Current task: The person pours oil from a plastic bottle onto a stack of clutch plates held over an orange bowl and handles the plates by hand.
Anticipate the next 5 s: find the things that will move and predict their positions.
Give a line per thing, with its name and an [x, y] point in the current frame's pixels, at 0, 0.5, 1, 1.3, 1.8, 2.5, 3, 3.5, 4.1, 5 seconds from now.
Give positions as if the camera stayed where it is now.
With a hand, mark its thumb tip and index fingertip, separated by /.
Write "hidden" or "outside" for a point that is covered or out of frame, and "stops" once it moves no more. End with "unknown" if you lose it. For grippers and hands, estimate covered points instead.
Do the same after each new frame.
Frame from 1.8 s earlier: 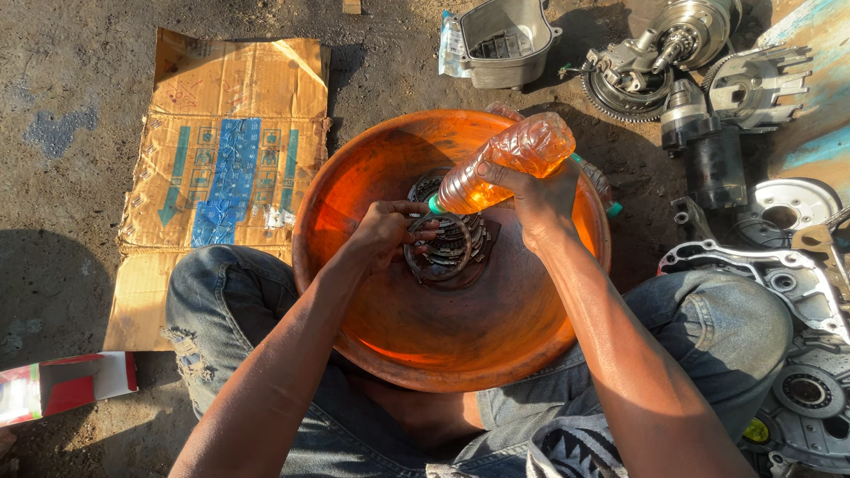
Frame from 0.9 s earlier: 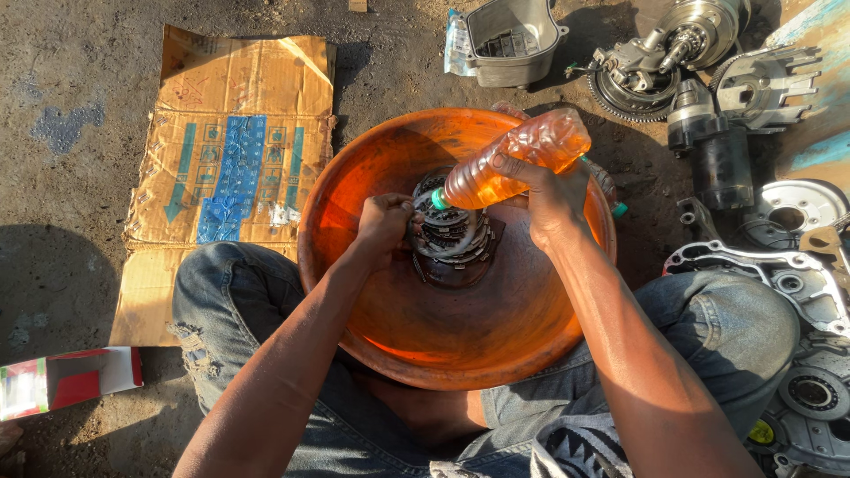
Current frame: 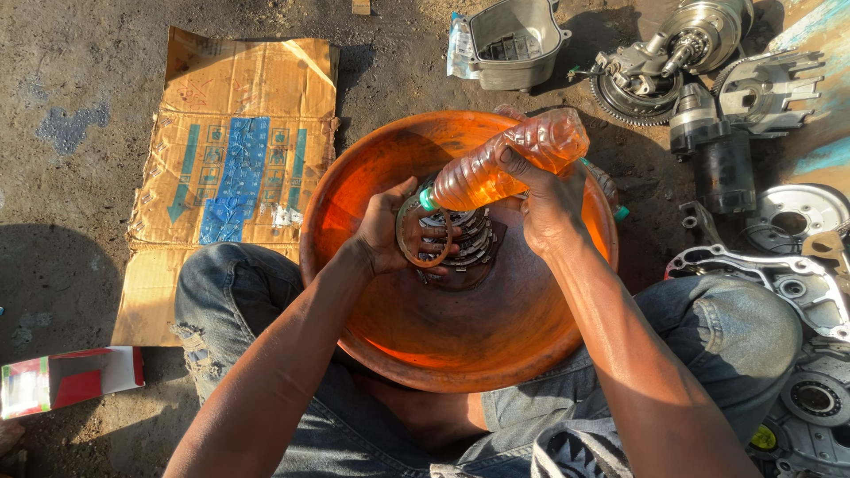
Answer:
plastic bottle of amber oil with green cap: [509, 161] [507, 164] [525, 156] [527, 154] [528, 159] [521, 158] [523, 154] [523, 151] [522, 149] [545, 145]
toothed ring clutch plate: [425, 232] [428, 238] [425, 228] [417, 221] [409, 206] [453, 235] [451, 233] [451, 229] [450, 226] [426, 211]
left hand: [409, 177]/[452, 204] [415, 190]/[457, 206] [411, 181]/[453, 198] [402, 176]/[447, 191] [376, 166]/[432, 176] [436, 178]/[484, 197] [428, 180]/[475, 197] [431, 182]/[480, 194] [426, 181]/[476, 193] [391, 172]/[451, 181]
right hand: [504, 156]/[516, 137] [507, 157]/[524, 141] [518, 149]/[538, 133] [517, 153]/[535, 134] [517, 155]/[535, 133] [515, 149]/[537, 128] [515, 146]/[536, 127] [514, 148]/[530, 123] [514, 147]/[530, 128] [525, 143]/[549, 117]

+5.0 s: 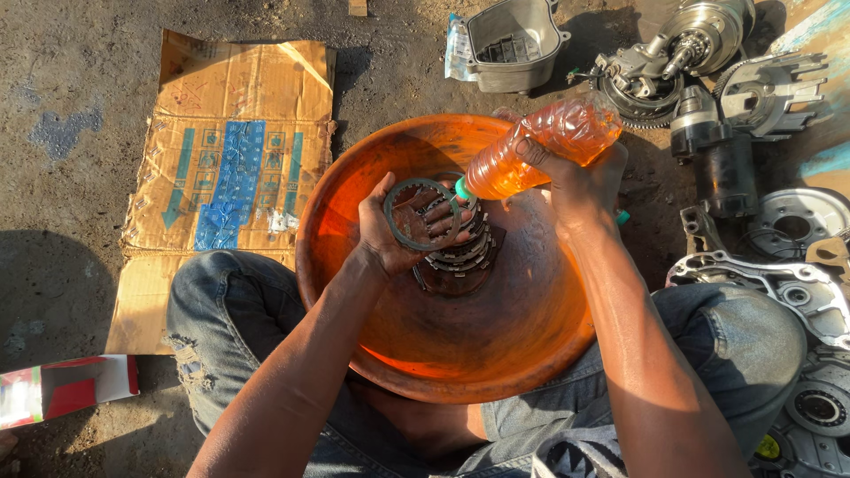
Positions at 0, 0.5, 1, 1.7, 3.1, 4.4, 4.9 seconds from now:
plastic bottle of amber oil with green cap: [541, 149] [522, 157] [554, 152] [540, 162] [469, 121] [496, 173] [520, 176]
toothed ring clutch plate: [421, 215] [420, 213] [438, 226] [425, 249] [306, 139] [302, 111] [302, 111]
left hand: [386, 175]/[446, 185] [390, 177]/[437, 182] [416, 181]/[452, 196] [412, 212]/[409, 205] [280, 157]/[283, 161] [423, 198]/[417, 186] [466, 247]/[455, 209]
right hand: [520, 147]/[544, 121] [515, 146]/[534, 121] [578, 127]/[567, 132] [562, 139]/[548, 149] [479, 90]/[467, 107] [483, 143]/[476, 164] [509, 140]/[503, 126]

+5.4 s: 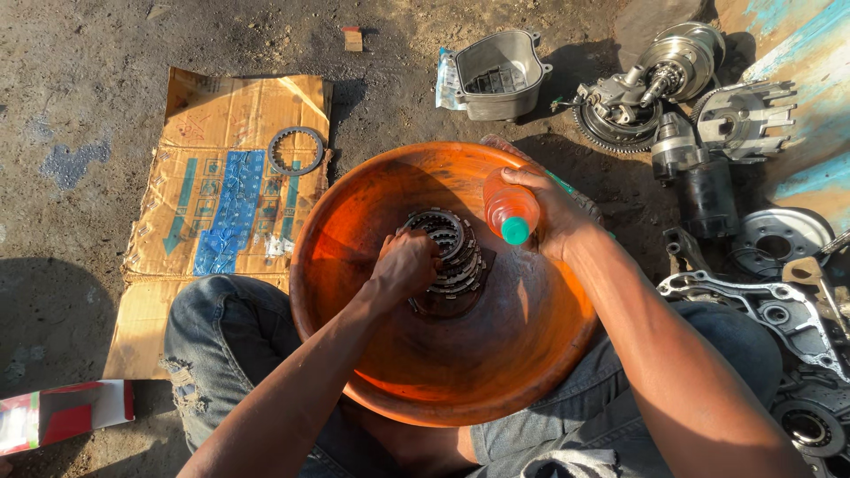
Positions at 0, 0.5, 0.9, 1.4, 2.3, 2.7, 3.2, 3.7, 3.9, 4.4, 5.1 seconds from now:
plastic bottle of amber oil with green cap: [511, 204] [509, 205] [517, 196] [526, 167] [521, 170] [525, 165] stops
left hand: [435, 263]/[433, 264] [438, 261]/[436, 263] [425, 223]/[420, 238] [436, 232]/[435, 239] [427, 234]/[441, 239] [431, 237]/[442, 241] [437, 242]/[442, 252] [433, 242]/[440, 252] [431, 232]/[437, 244] [421, 260]/[436, 244] [429, 246]/[433, 241]
right hand: [505, 168]/[494, 187] [504, 169]/[495, 190] [530, 157]/[512, 171] [508, 164]/[535, 136] [505, 167]/[517, 150] [509, 161]/[529, 137] [500, 170]/[519, 141] stops

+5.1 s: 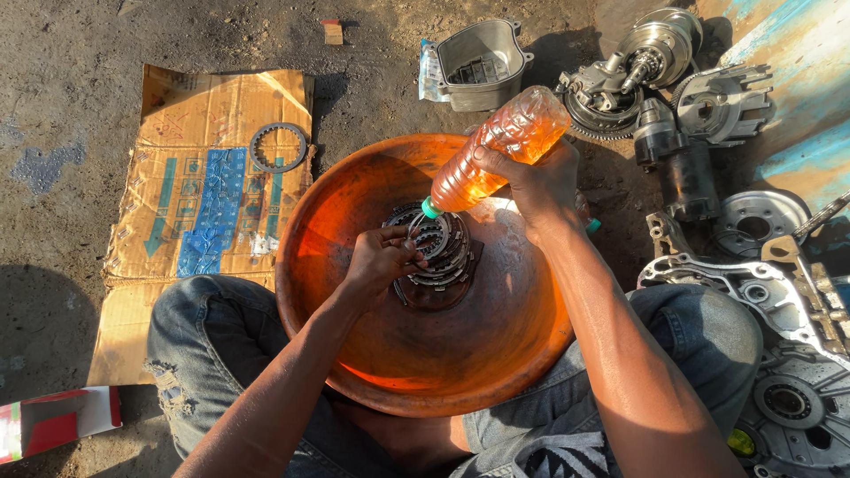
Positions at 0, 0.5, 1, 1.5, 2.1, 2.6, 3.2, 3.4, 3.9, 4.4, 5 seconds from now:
left hand: [413, 240]/[418, 235] [406, 232]/[410, 240] [410, 236]/[414, 236] [415, 236]/[423, 232] [422, 251]/[423, 237] [419, 255]/[419, 229] [422, 228]/[424, 232] [427, 228]/[424, 235] [417, 237]/[430, 222] [426, 260]/[424, 231] [423, 252]/[427, 237]

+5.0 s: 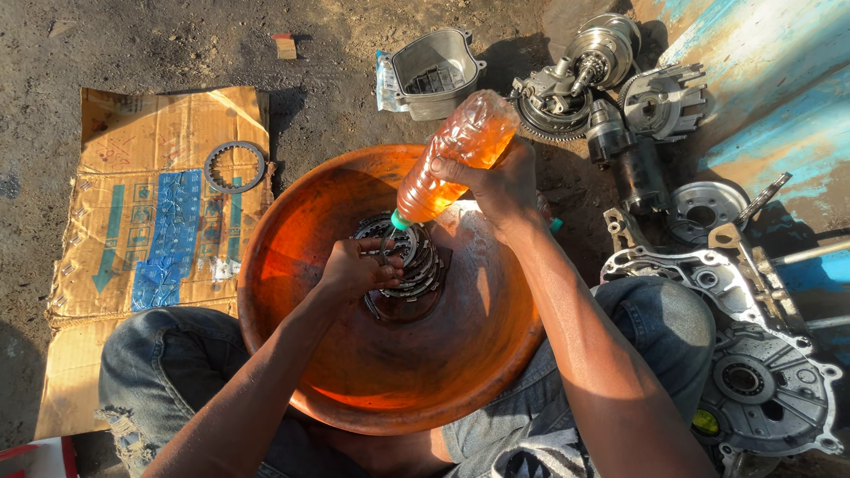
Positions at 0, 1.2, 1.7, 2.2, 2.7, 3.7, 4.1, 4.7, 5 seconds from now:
plastic bottle of amber oil with green cap: [457, 158] [455, 164] [461, 161] [460, 159] [459, 156] [455, 161] [455, 158] [473, 150] [474, 150]
thin dark metal ring: [400, 248] [401, 251] [404, 247] [402, 248] [407, 248] [425, 250] [407, 246] [399, 231] [390, 225]
left hand: [389, 265]/[392, 249] [393, 259]/[397, 242] [394, 258]/[392, 236] [390, 245]/[391, 247] [394, 246]/[395, 251] [395, 246]/[402, 247] [392, 262]/[392, 243] [377, 235]/[382, 235] [370, 244]/[366, 222]
right hand: [439, 168]/[451, 136] [435, 173]/[444, 148] [441, 166]/[451, 140] [442, 166]/[448, 142] [440, 165]/[452, 143] [435, 169]/[446, 142] [436, 164]/[447, 139] [483, 132]/[477, 137] [488, 132]/[476, 141]

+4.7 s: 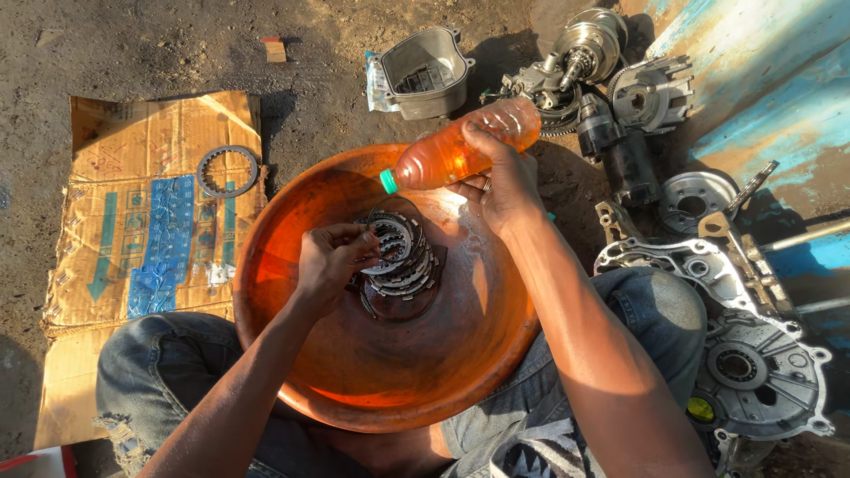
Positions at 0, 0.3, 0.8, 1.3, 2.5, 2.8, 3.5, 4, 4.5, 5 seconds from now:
plastic bottle of amber oil with green cap: [464, 146] [465, 146] [465, 146] [462, 150] [452, 164] [447, 165] [444, 174] [443, 177] [459, 162] [445, 160]
thin dark metal ring: [392, 228] [383, 223] [377, 225] [372, 228] [227, 177] [220, 193] stops
left hand: [370, 233]/[376, 233] [364, 243]/[359, 221] [346, 227]/[354, 232] [343, 229]/[347, 226] [200, 193]/[207, 199] [229, 211]/[224, 227] [374, 236]/[368, 220] [408, 281]/[388, 212] [377, 226]/[404, 222] [389, 230]/[400, 242]
right hand: [473, 128]/[467, 133] [478, 127]/[466, 137] [483, 126]/[469, 139] [480, 126]/[466, 144] [470, 137]/[455, 155] [463, 142]/[449, 159] [462, 145]/[445, 169] [457, 148]/[447, 167] [470, 139]/[461, 150] [432, 166]/[444, 139]

